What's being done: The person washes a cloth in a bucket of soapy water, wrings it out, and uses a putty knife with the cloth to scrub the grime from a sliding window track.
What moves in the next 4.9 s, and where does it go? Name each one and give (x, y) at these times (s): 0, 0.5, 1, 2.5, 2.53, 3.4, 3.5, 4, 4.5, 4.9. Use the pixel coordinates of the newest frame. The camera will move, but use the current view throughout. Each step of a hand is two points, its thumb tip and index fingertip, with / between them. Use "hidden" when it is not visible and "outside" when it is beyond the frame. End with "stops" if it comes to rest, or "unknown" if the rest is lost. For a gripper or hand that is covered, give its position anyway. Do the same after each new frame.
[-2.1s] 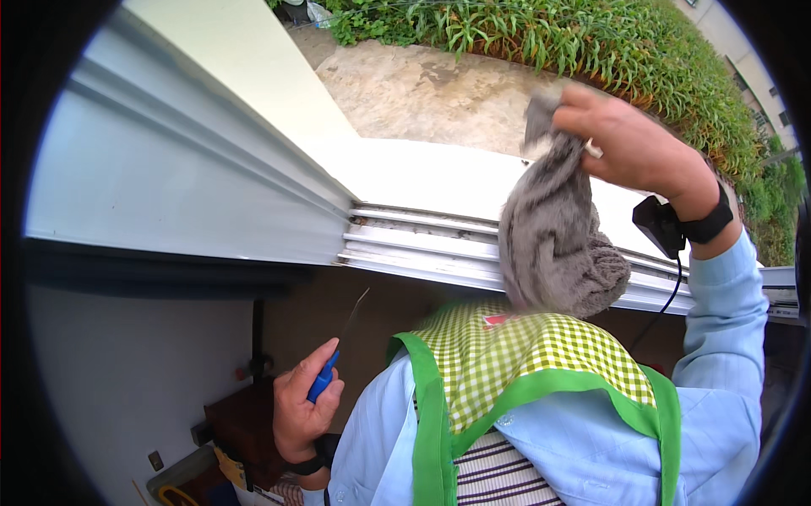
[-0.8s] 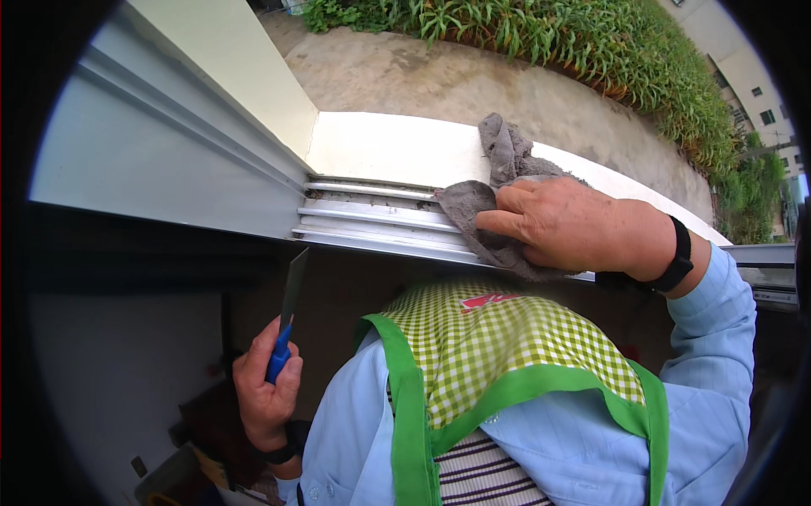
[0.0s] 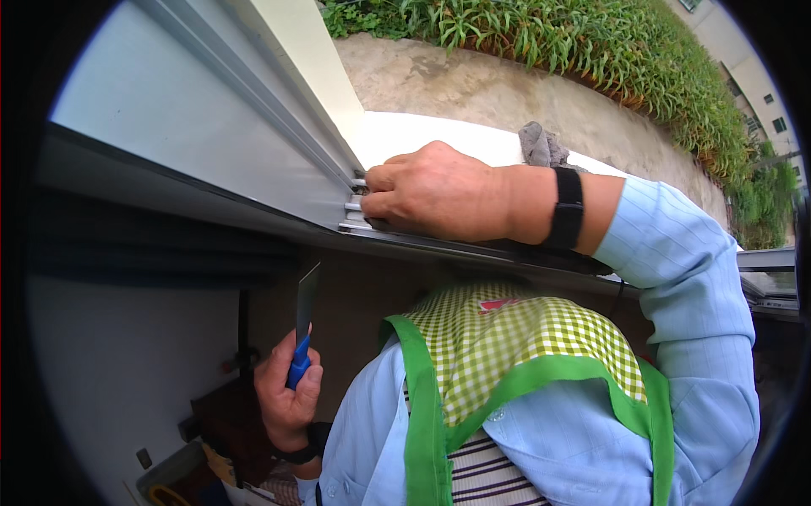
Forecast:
gray cloth: (539, 152) (529, 146) (539, 144) (559, 175) (561, 176) (568, 175) (570, 176) (643, 207) (653, 186) (664, 223)
blue-handled putty knife: (303, 339) (310, 334) (310, 331) (336, 323) (335, 323) (344, 321) (343, 321) (355, 314) (484, 243) (395, 268)
left hand: (319, 366)/(302, 324) (323, 359)/(307, 322) (324, 359)/(309, 320) (332, 356)/(329, 315) (333, 355)/(330, 315) (345, 355)/(339, 311) (344, 355)/(337, 310) (353, 355)/(349, 301) (460, 291)/(477, 231) (386, 319)/(386, 257)
right hand: (389, 221)/(386, 212) (386, 208)/(371, 199) (401, 210)/(375, 210) (485, 243)/(476, 236) (487, 244)/(479, 237) (522, 252)/(508, 248) (527, 257)/(518, 252) (623, 167)/(615, 143) (667, 102)/(647, 82) (661, 190)/(639, 154)

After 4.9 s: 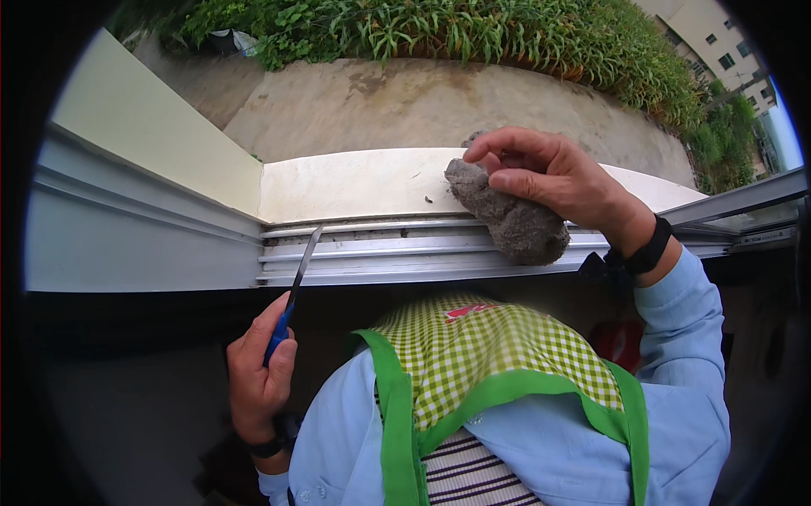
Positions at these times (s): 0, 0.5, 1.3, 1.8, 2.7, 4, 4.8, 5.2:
gray cloth: (509, 213) (470, 192) (274, 249) (281, 272) (410, 199) (455, 204) (276, 258) (270, 257)
blue-handled putty knife: (290, 301) (276, 328) (248, 373) (248, 375) (252, 371) (255, 370) (240, 384) (249, 375)
left hand: (289, 338)/(284, 294) (279, 357)/(269, 318) (255, 398)/(246, 363) (254, 400)/(246, 365) (260, 398)/(249, 362) (265, 403)/(251, 359) (247, 419)/(238, 374) (256, 411)/(246, 364)
right hand: (496, 183)/(469, 156) (451, 245)/(427, 237) (292, 266)/(276, 270) (290, 264)/(274, 264) (366, 267)/(351, 266) (378, 262)/(356, 249) (292, 249)/(293, 244) (296, 256)/(299, 253)

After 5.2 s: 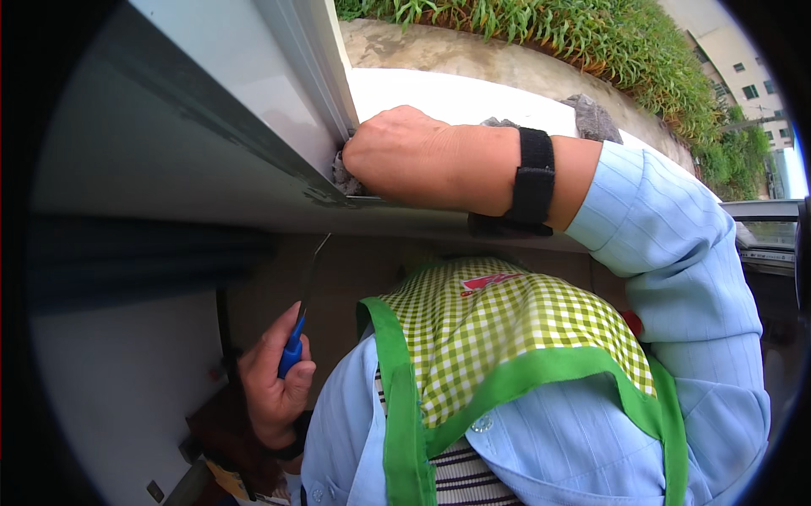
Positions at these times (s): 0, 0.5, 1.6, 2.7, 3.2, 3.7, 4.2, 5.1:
gray cloth: (345, 171) (398, 171) (529, 168) (525, 167) (520, 170) (524, 176) (532, 172) (564, 175)
blue-handled putty knife: (300, 319) (312, 299) (341, 218) (396, 238) (345, 239) (337, 244) (401, 246) (535, 244)
left hand: (313, 368)/(292, 306) (314, 343)/(297, 296) (332, 280)/(335, 226) (375, 287)/(396, 234) (339, 295)/(332, 240) (339, 294)/(327, 250) (392, 312)/(393, 249) (508, 280)/(533, 241)
right hand: (382, 172)/(382, 171) (443, 181)/(441, 178) (591, 212)/(596, 173) (597, 220)/(605, 176) (595, 226)/(603, 188) (597, 232)/(604, 198) (597, 226)/(606, 193) (590, 225)/(596, 180)

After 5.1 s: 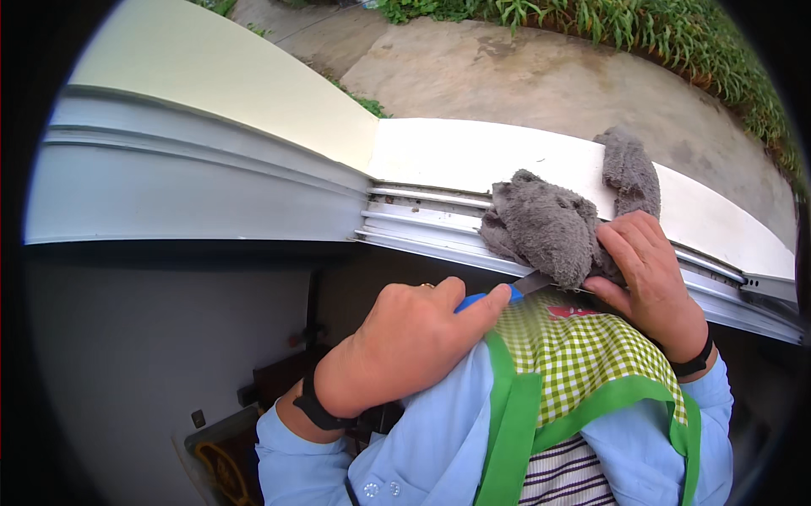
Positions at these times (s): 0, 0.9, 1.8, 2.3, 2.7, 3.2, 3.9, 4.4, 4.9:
gray cloth: (558, 225) (741, 142) (687, 244) (715, 271) (595, 262) (514, 271) (543, 264) (559, 268) (543, 247)
blue-handled putty knife: (507, 293) (567, 61) (471, 209) (333, 267) (329, 287) (358, 278) (353, 264) (408, 270) (471, 297)
left hand: (472, 321)/(502, 291) (532, 63)/(553, 47) (434, 239)/(453, 207) (312, 299)/(319, 262) (315, 315)/(318, 284) (341, 301)/(349, 278) (332, 284)/(344, 261) (369, 307)/(400, 271) (427, 331)/(456, 292)

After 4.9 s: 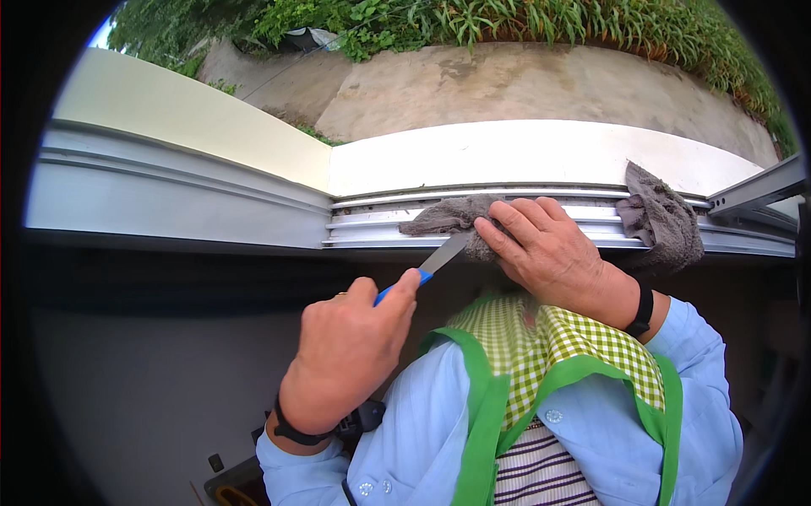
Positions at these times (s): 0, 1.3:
gray cloth: (479, 221) (402, 228)
blue-handled putty knife: (421, 275) (344, 274)
left hand: (389, 311)/(406, 272) (327, 387)/(350, 300)
right hand: (503, 266)/(488, 228) (444, 264)/(422, 243)

